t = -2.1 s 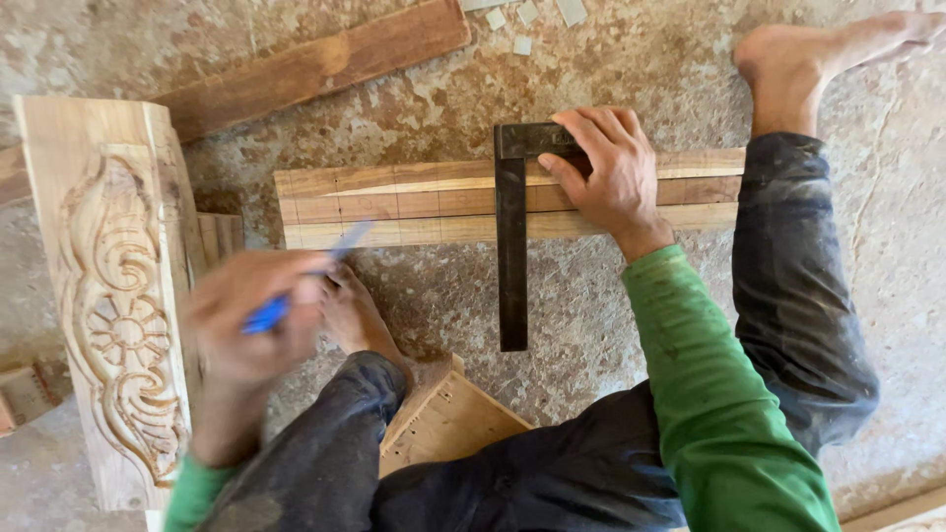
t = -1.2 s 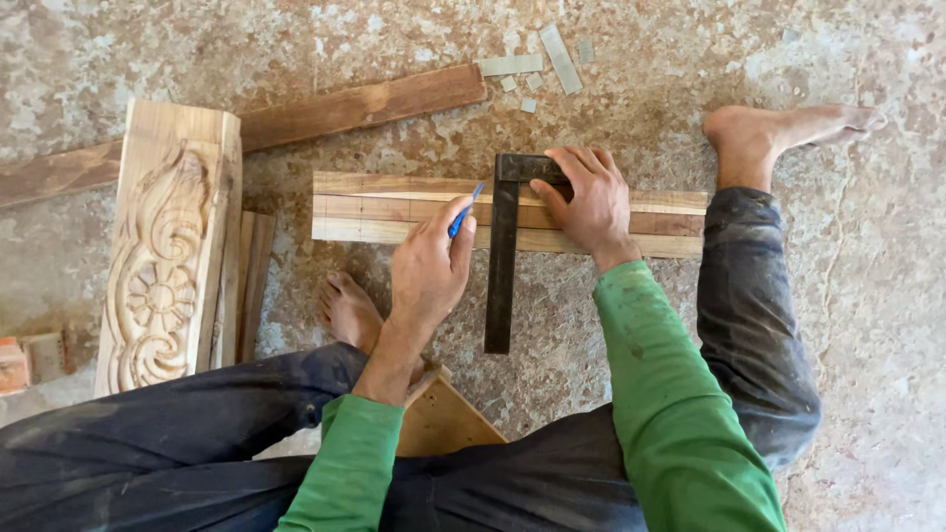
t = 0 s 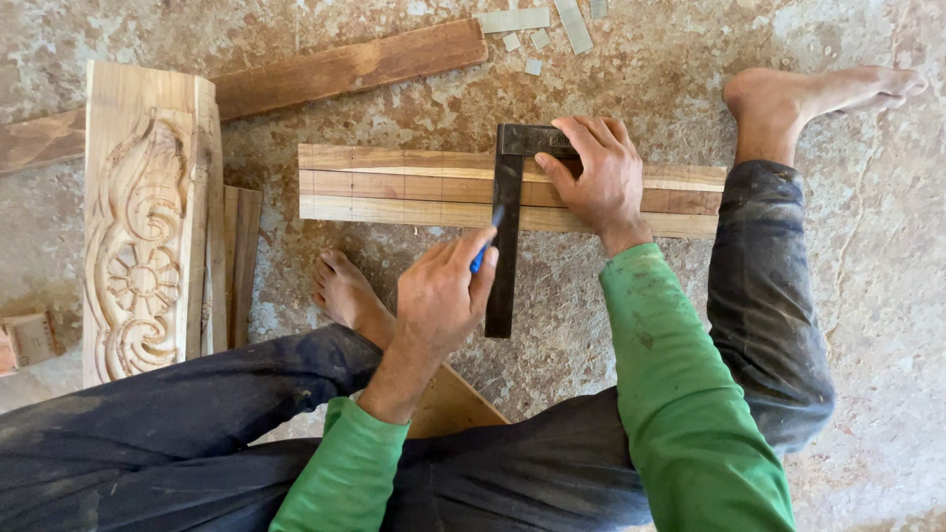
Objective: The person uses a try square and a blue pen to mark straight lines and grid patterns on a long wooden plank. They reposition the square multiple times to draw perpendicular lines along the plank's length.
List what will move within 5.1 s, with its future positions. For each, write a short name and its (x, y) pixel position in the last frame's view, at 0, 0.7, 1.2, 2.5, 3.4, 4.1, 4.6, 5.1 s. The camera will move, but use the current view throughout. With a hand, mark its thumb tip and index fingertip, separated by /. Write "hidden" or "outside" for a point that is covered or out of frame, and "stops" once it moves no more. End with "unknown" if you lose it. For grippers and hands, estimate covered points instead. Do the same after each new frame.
black metal try square: (506, 207) (505, 207) (515, 207) (550, 207) (551, 207) (551, 208) (554, 208) (601, 209)
blue ballpoint pen: (486, 242) (478, 245) (473, 272) (512, 251) (538, 210) (536, 244) (531, 247) (536, 240)
left hand: (494, 252)/(488, 233) (484, 253)/(479, 235) (474, 280)/(473, 260) (516, 259)/(513, 237) (546, 217)/(541, 198) (540, 258)/(535, 237) (531, 244)/(531, 237) (536, 237)/(538, 228)
right hand: (541, 158)/(560, 122) (543, 157)/(560, 123) (553, 156)/(569, 122) (584, 159)/(607, 127) (586, 158)/(609, 125) (587, 159)/(608, 127) (600, 144)/(612, 126) (660, 126)/(663, 133)

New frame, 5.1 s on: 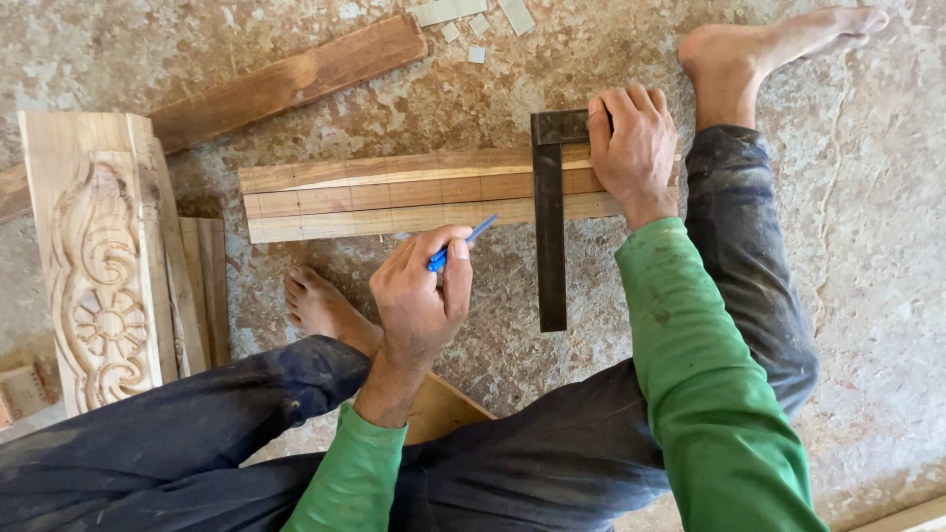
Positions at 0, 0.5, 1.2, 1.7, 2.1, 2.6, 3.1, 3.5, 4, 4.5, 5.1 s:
black metal try square: (548, 197) (550, 196) (551, 197) (551, 196) (554, 194) (554, 195) (554, 195) (556, 194) (580, 194) (601, 192) (602, 191)
blue ballpoint pen: (461, 244) (464, 242) (479, 244) (484, 236) (535, 179) (525, 211) (533, 264) (535, 273) (526, 232) (533, 227) (532, 225)
left hand: (461, 241)/(462, 231) (465, 238)/(466, 230) (478, 241)/(481, 232) (487, 232)/(488, 222) (542, 190)/(536, 171) (537, 204)/(530, 197) (551, 247)/(541, 250) (550, 257)/(538, 268) (516, 217)/(525, 223) (523, 211)/(533, 213) (521, 210)/(532, 212)
right hand: (594, 103)/(600, 109) (600, 98)/(605, 111) (603, 100)/(606, 112) (604, 98)/(608, 112) (604, 95)/(611, 107) (606, 98)/(613, 111) (605, 99)/(611, 110) (606, 96)/(612, 109) (633, 83)/(638, 104) (653, 79)/(660, 102) (654, 77)/(661, 101)

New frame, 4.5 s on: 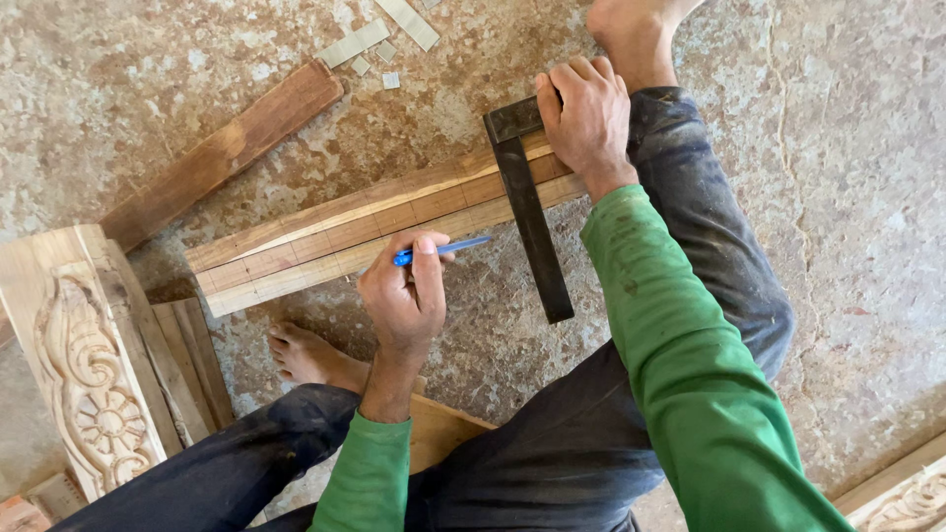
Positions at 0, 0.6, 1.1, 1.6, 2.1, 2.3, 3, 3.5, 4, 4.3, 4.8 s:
black metal try square: (522, 191) (521, 190) (523, 190) (523, 190) (524, 190) (524, 191) (528, 193) outside (650, 133) (615, 145) (539, 174)
blue ballpoint pen: (442, 250) (444, 247) (481, 183) (492, 190) (506, 234) (505, 274) (447, 206) (258, 233) (540, 239) (537, 250) (682, 169)
left hand: (425, 238)/(441, 235) (427, 235)/(442, 233) (490, 201)/(478, 174) (500, 204)/(487, 176) (516, 243)/(507, 225) (521, 256)/(516, 252) (452, 226)/(453, 210) (249, 221)/(225, 190) (504, 246)/(496, 244) (495, 224)/(503, 208) (430, 136)/(449, 134)
right hand: (536, 71)/(553, 89) (535, 69)/(552, 88) (540, 72)/(557, 94) (541, 72)/(556, 94) (541, 70)/(557, 92) (543, 74)/(558, 94) (542, 63)/(554, 82) (712, 23)/(629, 78) (527, 197)/(493, 183) (509, 211)/(475, 171) (766, 105)/(638, 153)

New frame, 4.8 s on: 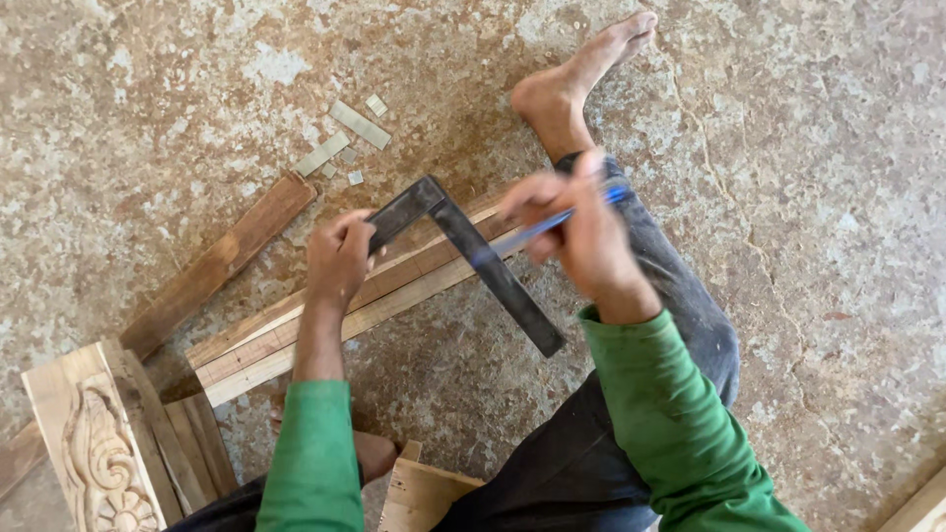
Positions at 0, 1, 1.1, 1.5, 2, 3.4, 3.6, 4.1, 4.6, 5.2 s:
black metal try square: (467, 239) (482, 243) (481, 242) (486, 242) (486, 241) (481, 241) (480, 241) (482, 240) (482, 240) (504, 229)
blue ballpoint pen: (550, 223) (598, 160) (594, 159) (587, 164) (585, 158) (518, 225) (530, 240) (525, 249) (552, 246) (592, 175)
left hand: (365, 225)/(385, 219) (434, 221)/(413, 197) (435, 219)/(413, 195) (438, 219)/(418, 196) (437, 219)/(417, 196) (430, 222)/(405, 195) (430, 221)/(404, 195) (430, 221)/(405, 196) (431, 221)/(404, 196) (455, 210)/(432, 186)
right hand: (594, 166)/(517, 215) (646, 119)/(588, 148) (642, 118)/(584, 148) (626, 124)/(575, 149) (616, 130)/(560, 144) (509, 224)/(506, 218) (520, 239)/(517, 229) (514, 250)/(514, 241) (530, 252)/(529, 252) (578, 166)/(574, 149)

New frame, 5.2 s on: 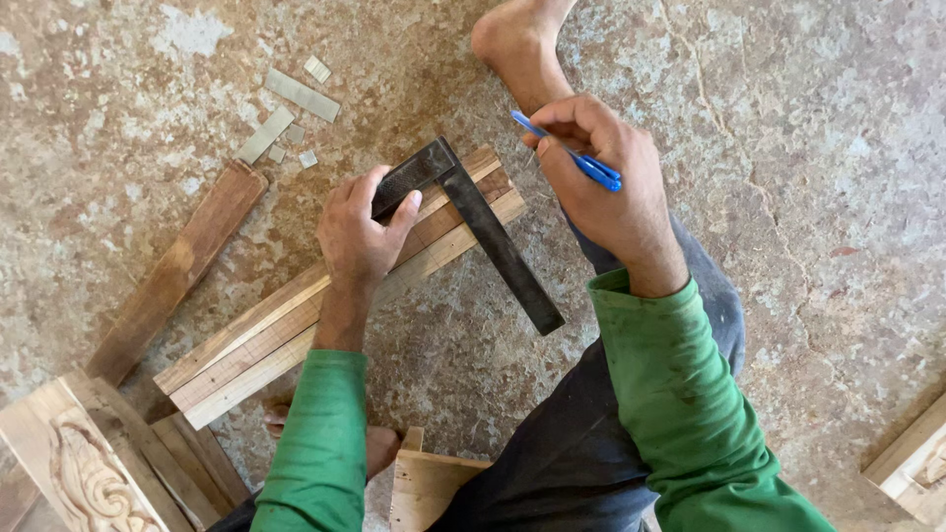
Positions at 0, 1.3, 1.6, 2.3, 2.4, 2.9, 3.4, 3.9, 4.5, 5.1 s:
black metal try square: (476, 211) (495, 207) (493, 206) (490, 204) (490, 205) (491, 204) (491, 204) (490, 206) (488, 206) (513, 318)
blue ballpoint pen: (568, 151) (527, 171) (513, 172) (543, 197) (541, 196) (537, 197) (538, 210) (537, 217) (554, 230) (597, 144)
left hand: (416, 196)/(386, 171) (430, 189)/(397, 159) (428, 190)/(395, 159) (427, 190)/(394, 161) (428, 190)/(393, 160) (428, 190)/(394, 159) (427, 189)/(393, 160) (427, 192)/(394, 162) (423, 193)/(392, 162) (482, 322)/(457, 291)
right hand: (550, 141)/(542, 120) (506, 171)/(505, 154) (492, 174)/(494, 160) (529, 202)/(522, 194) (530, 202)/(521, 194) (512, 199)/(519, 198) (523, 213)/(514, 202) (521, 225)/(515, 208) (534, 235)/(532, 235) (583, 111)/(557, 135)

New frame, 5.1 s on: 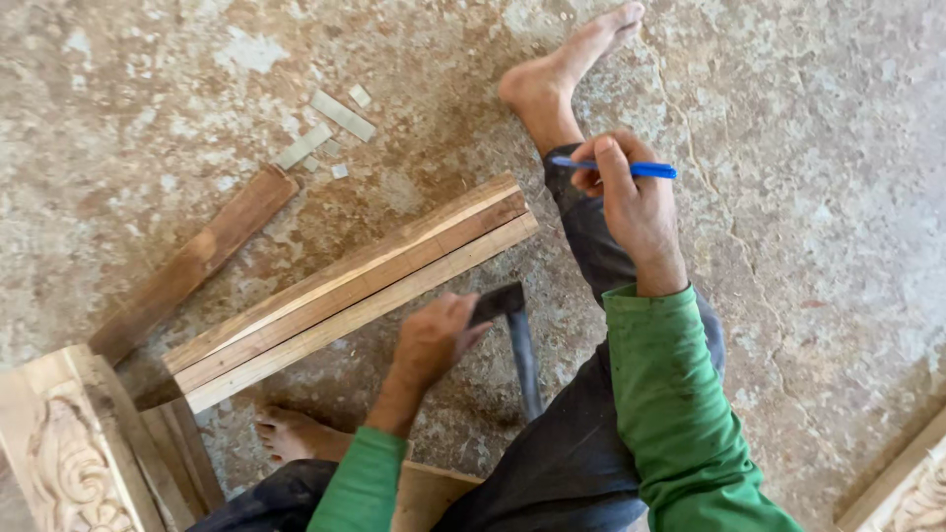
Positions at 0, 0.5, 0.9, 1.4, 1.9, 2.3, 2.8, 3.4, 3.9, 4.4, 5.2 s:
black metal try square: (519, 328) (531, 351) stops
blue ballpoint pen: (615, 167) (547, 227) (415, 286) (420, 269) (411, 260) (401, 228) (398, 228) (314, 278) (325, 272) (338, 304) (234, 327)
left hand: (492, 325)/(471, 296) (499, 320)/(485, 289) (462, 281)/(460, 280) (458, 258)/(457, 256) (448, 246)/(448, 242) (432, 214)/(432, 209) (430, 213)/(433, 207) (348, 259)/(355, 254) (359, 257)/(362, 255) (372, 293)/(380, 293) (265, 296)/(272, 291)
right hand: (606, 139)/(582, 158) (523, 234)/(527, 231) (505, 256)/(498, 228) (522, 227)/(517, 165) (524, 225)/(518, 166) (518, 227)/(516, 166) (525, 226)/(515, 167) (522, 225)/(515, 170) (519, 226)/(513, 166) (517, 234)/(513, 169) (514, 238)/(511, 171)

